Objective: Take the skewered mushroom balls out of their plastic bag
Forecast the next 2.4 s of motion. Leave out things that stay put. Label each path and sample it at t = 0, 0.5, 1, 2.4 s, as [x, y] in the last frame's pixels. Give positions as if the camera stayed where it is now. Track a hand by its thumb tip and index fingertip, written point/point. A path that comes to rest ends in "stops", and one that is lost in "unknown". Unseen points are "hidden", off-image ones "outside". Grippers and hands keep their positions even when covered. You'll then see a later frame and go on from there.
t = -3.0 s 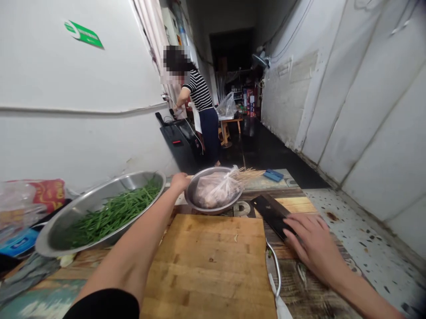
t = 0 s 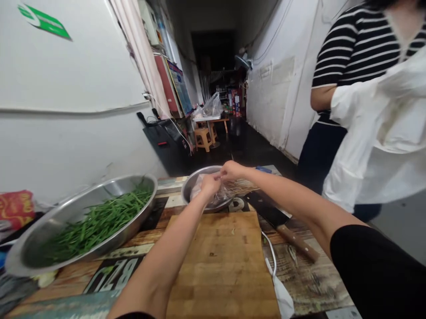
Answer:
left hand: [222, 180]/[222, 177] [223, 179]/[223, 178] [219, 179]/[216, 170] [215, 184]/[213, 182]
right hand: [220, 179]/[222, 177] [220, 174]/[222, 174] [219, 178]/[221, 178] [209, 174]/[213, 173]

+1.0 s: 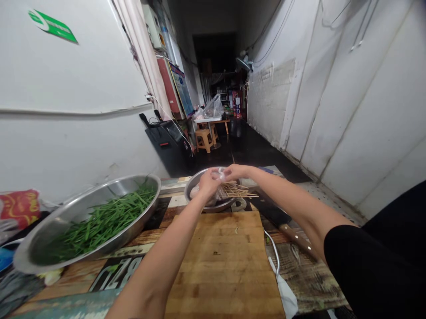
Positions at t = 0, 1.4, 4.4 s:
translucent plastic bag: [214, 189] [218, 193] [210, 197]
left hand: [222, 180]/[219, 171] [218, 184]/[216, 182] [210, 226]/[214, 211]
right hand: [222, 178]/[224, 179] [212, 174]/[216, 173] [230, 197]/[232, 191]

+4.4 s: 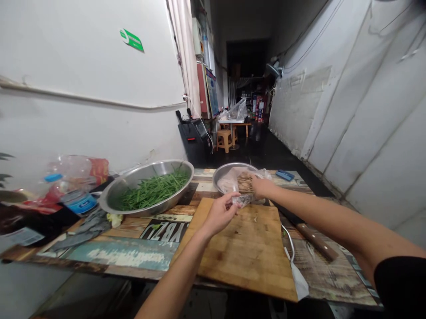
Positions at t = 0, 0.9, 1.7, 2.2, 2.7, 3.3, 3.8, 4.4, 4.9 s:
translucent plastic bag: [236, 186] [238, 184] [239, 184] [241, 184] [244, 175] [253, 178] [241, 178] [236, 194] [233, 228]
bunch of skewered mushroom balls: [238, 183] [240, 184] [241, 184] [242, 182] [244, 173] [253, 175] [246, 178] [241, 187] [236, 219]
left hand: [239, 206]/[241, 196] [243, 207]/[246, 198] [247, 212]/[251, 201] [238, 204]/[231, 188] [220, 181]/[220, 183] [225, 186]/[228, 182] [207, 175]/[210, 177] [201, 166]/[204, 173] [221, 179]/[223, 184]
right hand: [252, 191]/[254, 186] [249, 190]/[248, 180] [251, 191]/[254, 185] [255, 189]/[255, 182] [260, 178]/[262, 169] [271, 182]/[273, 174] [272, 187]/[272, 177] [284, 192]/[267, 176] [289, 214]/[262, 195]

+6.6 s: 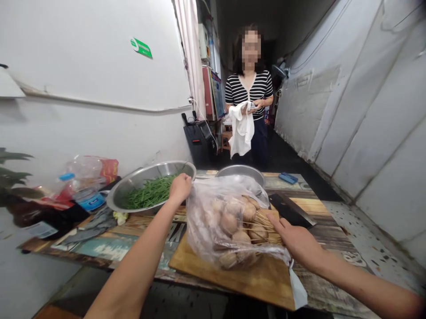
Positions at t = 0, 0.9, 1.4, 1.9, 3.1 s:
translucent plastic bag: [223, 222] [198, 256] [199, 260] [196, 262] [184, 274]
bunch of skewered mushroom balls: [240, 226] [225, 253] [227, 256] [228, 258] [238, 233]
left hand: [190, 179]/[191, 182] [187, 204]/[187, 206] [229, 205]/[231, 196] [227, 202]/[227, 204] [195, 212]/[190, 220]
right hand: [289, 237]/[267, 216] [290, 250]/[257, 230] [291, 253]/[256, 231] [290, 252]/[260, 232] [299, 251]/[273, 224]

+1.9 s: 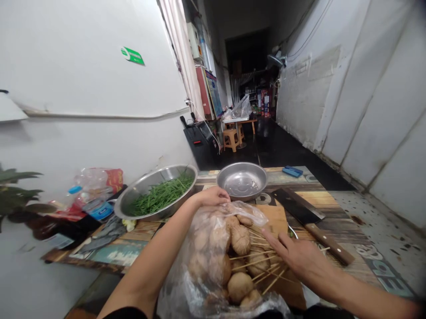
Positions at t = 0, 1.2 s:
translucent plastic bag: [203, 264] [192, 277]
bunch of skewered mushroom balls: [234, 259] [243, 232]
left hand: [230, 202]/[230, 203] [198, 214]/[195, 222]
right hand: [298, 249]/[264, 231] [307, 247]/[278, 222]

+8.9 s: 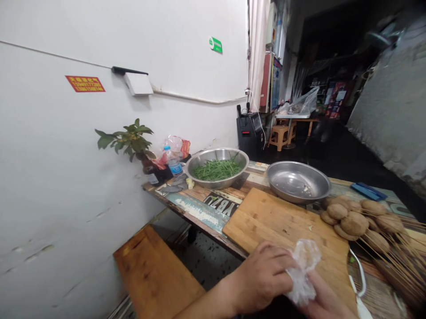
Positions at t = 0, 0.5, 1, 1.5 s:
translucent plastic bag: [303, 270] [246, 253] [225, 196] [207, 194]
left hand: [289, 284]/[289, 289] [242, 232]/[238, 227] [201, 196]/[200, 195] [194, 183]/[192, 183]
right hand: [288, 264]/[281, 269] [256, 277]/[245, 234] [233, 199]/[231, 201] [213, 202]/[211, 198]

